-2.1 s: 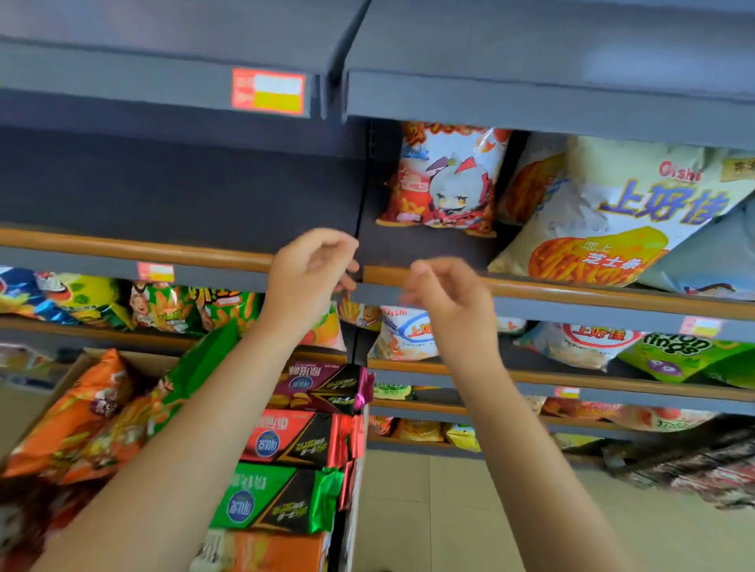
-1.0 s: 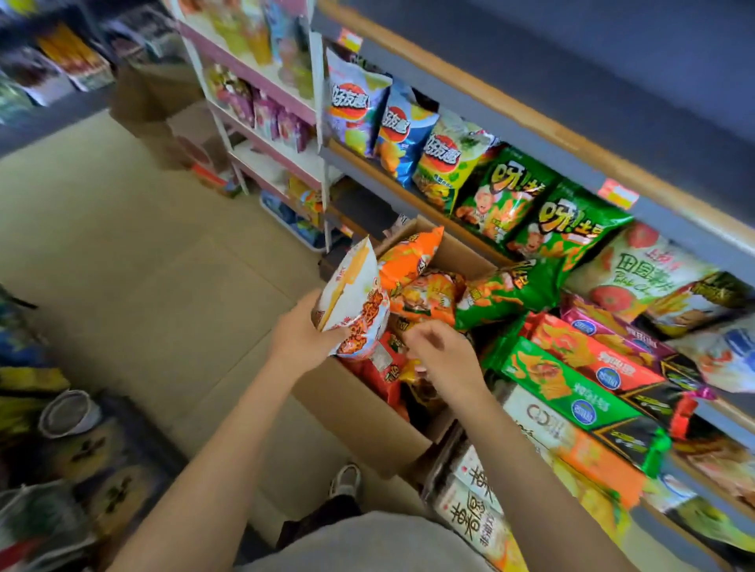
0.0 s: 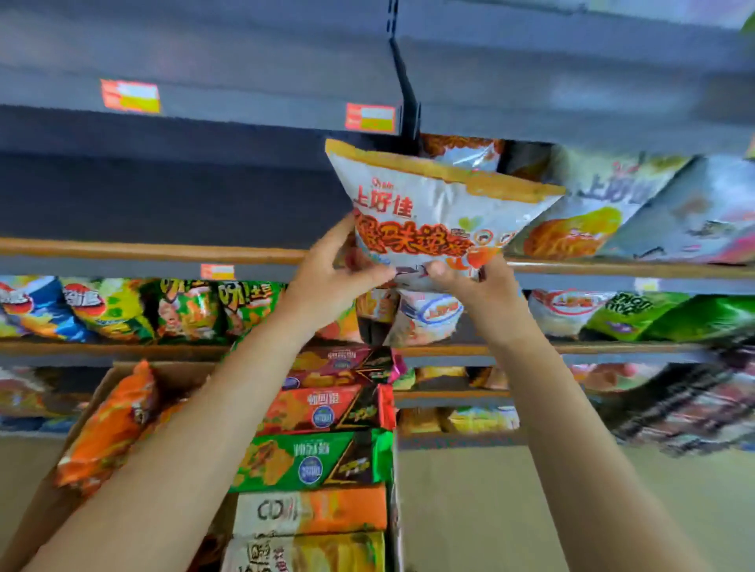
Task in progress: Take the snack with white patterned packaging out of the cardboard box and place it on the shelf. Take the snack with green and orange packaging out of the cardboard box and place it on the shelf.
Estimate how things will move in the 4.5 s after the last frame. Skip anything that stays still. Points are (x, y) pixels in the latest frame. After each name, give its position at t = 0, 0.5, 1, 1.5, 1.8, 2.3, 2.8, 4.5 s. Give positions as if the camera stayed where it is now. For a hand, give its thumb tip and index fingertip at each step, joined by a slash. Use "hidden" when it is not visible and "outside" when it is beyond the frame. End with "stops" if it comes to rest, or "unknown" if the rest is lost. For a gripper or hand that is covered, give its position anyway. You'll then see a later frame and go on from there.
white patterned snack bag: (431, 218) (465, 198) (476, 196) stops
green snack bag: (235, 371) (235, 371) (235, 371) (240, 370) (240, 384) (167, 388) (71, 471) (138, 396)
orange snack bag: (164, 436) (164, 436) (164, 436) (164, 436) (164, 436) (167, 431) (169, 427) (225, 381)
orange snack bag: (112, 425) (112, 425) (112, 425) (116, 406) (119, 411) (111, 423) stops
left hand: (391, 272)/(374, 224) (458, 188)/(443, 187) (360, 266)/(370, 268) (106, 435)/(88, 417) (127, 445)/(110, 425) (117, 423)/(86, 355) (20, 463)/(4, 464) (59, 416)/(64, 377)
right hand: (427, 260)/(441, 260) (481, 200)/(489, 193) (414, 292)/(412, 289) (165, 408)/(185, 374) (221, 390)/(220, 344) (78, 347)/(80, 355) (153, 429)/(178, 428) (198, 384)/(216, 392)

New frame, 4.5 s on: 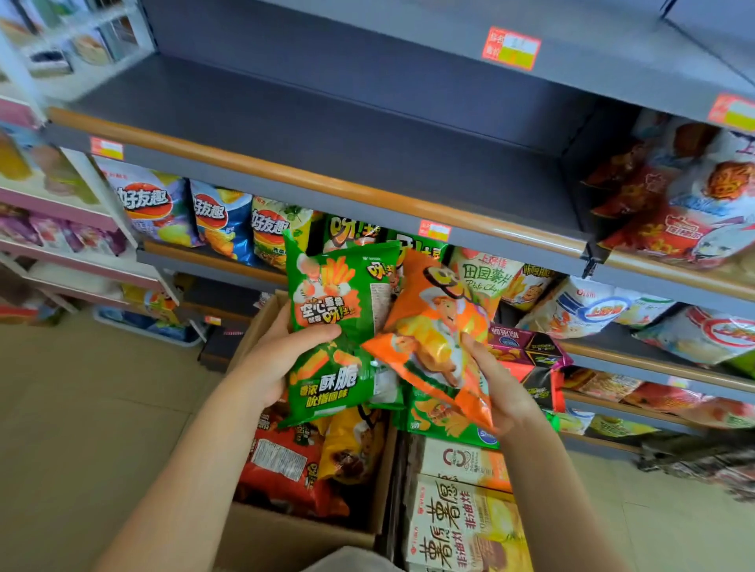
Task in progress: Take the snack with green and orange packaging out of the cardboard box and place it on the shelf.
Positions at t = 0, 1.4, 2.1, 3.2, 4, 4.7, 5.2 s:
green snack bag: (342, 330) (398, 331) (565, 279) (591, 186) (559, 163) (556, 142) (570, 142)
orange snack bag: (434, 336) (460, 300) hidden hidden hidden hidden (513, 148)
left hand: (346, 338)/(331, 303) (392, 328)/(382, 292) (574, 277)/(529, 238) (639, 122)/(583, 124) (572, 175)/(549, 145) (565, 144)/(536, 122) (475, 208)/(483, 210)
right hand: (446, 337)/(432, 344) (428, 310)/(444, 301) (610, 281)/(594, 258) (634, 147)/(605, 158) (579, 158)/(578, 150) (562, 152)/(584, 135) (537, 212)/(532, 220)

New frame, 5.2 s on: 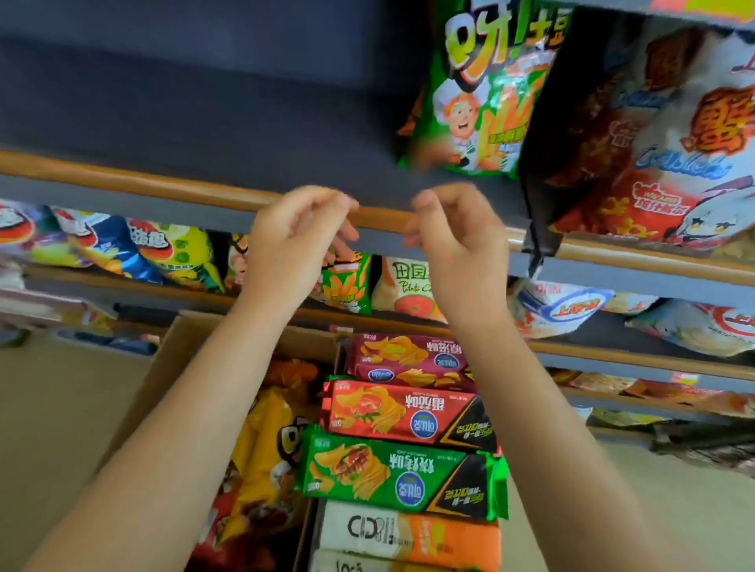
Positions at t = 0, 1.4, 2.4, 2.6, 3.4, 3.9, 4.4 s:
orange snack bag: hidden (222, 411) (124, 311) (234, 263) (327, 253) (298, 286) (182, 434)
yellow snack bag: (269, 460) (257, 430) (209, 350) (392, 222) (508, 120) (495, 141) (495, 141)
left hand: (339, 202)/(352, 204) (210, 390)/(203, 410) (118, 315)/(84, 273) (229, 270)/(185, 225) (342, 244)/(295, 201) (293, 287)/(251, 244) (169, 428)/(156, 399)
right hand: (423, 201)/(418, 213) (272, 395)/(289, 388) (160, 353)/(250, 220) (349, 222)/(526, 95) (460, 135)/(594, 71) (458, 235)/(497, 204) (204, 405)/(230, 411)

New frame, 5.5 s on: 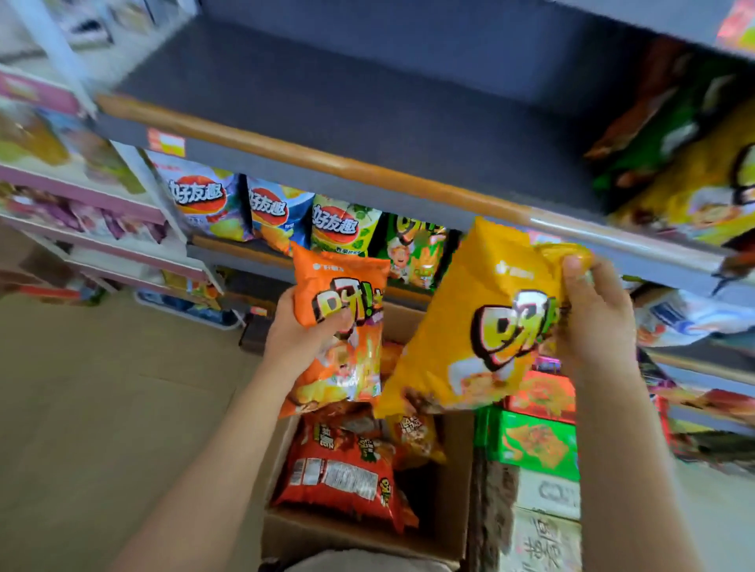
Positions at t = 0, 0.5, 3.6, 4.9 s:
orange snack bag: (337, 330) (394, 346) (720, 90) hidden
yellow snack bag: (486, 321) (456, 356) (595, 189) (599, 102)
left hand: (349, 313)/(313, 287) (406, 335)/(394, 312) (560, 186)/(555, 114) (586, 94)/(520, 76)
right hand: (567, 256)/(563, 273) (521, 290)/(517, 299) (580, 197)/(631, 137) (598, 119)/(621, 125)

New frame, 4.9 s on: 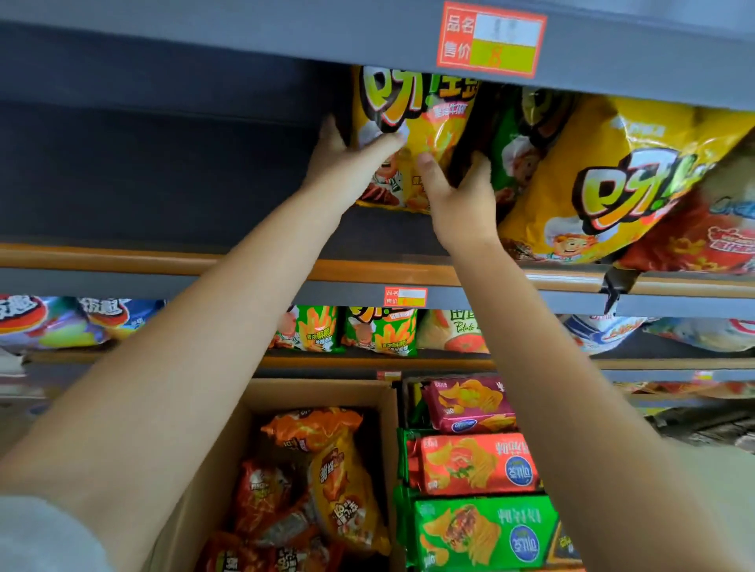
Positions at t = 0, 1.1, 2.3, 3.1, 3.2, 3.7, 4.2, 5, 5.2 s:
yellow snack bag: (410, 136) hidden (358, 136) stops
yellow snack bag: (344, 495) (344, 495) (307, 499) (382, 480) (378, 476) (307, 437) (358, 343) (480, 169) (452, 169)
red snack bag: (265, 554) (269, 562) (206, 462) (267, 502) (262, 510) (218, 507) (198, 408) (213, 374) (206, 377)
left hand: (402, 126)/(339, 113) outside/(254, 530) (217, 508)/(172, 468) (284, 558)/(261, 477) (281, 565)/(257, 476) (227, 505)/(220, 471) (215, 434)/(161, 379) (212, 390)/(169, 344) (203, 397)/(168, 343)
right hand: (424, 151)/(460, 150) (300, 513)/(302, 533) (326, 486)/(340, 512) (427, 446)/(413, 453) (426, 428)/(415, 440) (242, 449)/(301, 390) (283, 396)/(363, 327) (385, 201)/(531, 203) (378, 191)/(547, 145)

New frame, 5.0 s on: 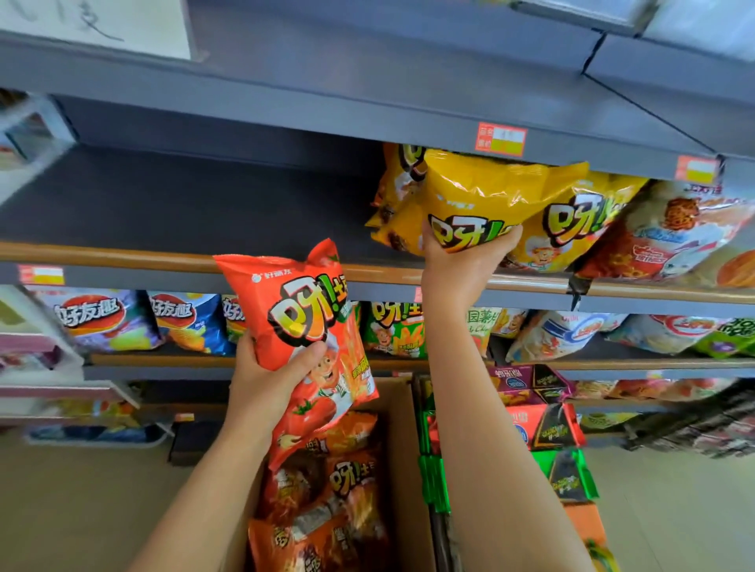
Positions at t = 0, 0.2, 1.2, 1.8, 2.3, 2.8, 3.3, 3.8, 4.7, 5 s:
yellow snack bag: (478, 206) (457, 206) (460, 218) stops
red snack bag: (304, 342) (300, 343) (330, 184) (328, 165) hidden hidden hidden hidden hidden hidden
orange snack bag: outside outside outside outside outside outside (333, 537) (320, 479) (333, 197) (326, 185)
left hand: (321, 342)/(279, 317) (320, 343)/(279, 317) (314, 177)/(294, 168) (314, 181)/(302, 157) (269, 437)/(264, 418) (264, 526)/(229, 493) outside/(324, 502) (320, 502)/(329, 440) (315, 229)/(295, 184) (319, 178)/(313, 167)
right hand: (427, 222)/(518, 225) (420, 217)/(526, 191) (329, 179)/(351, 175) (337, 158)/(364, 152) (307, 413)/(314, 428) outside/(343, 556) (332, 505)/(334, 505) (365, 471)/(347, 479) (340, 214)/(355, 188) (334, 192)/(350, 168)

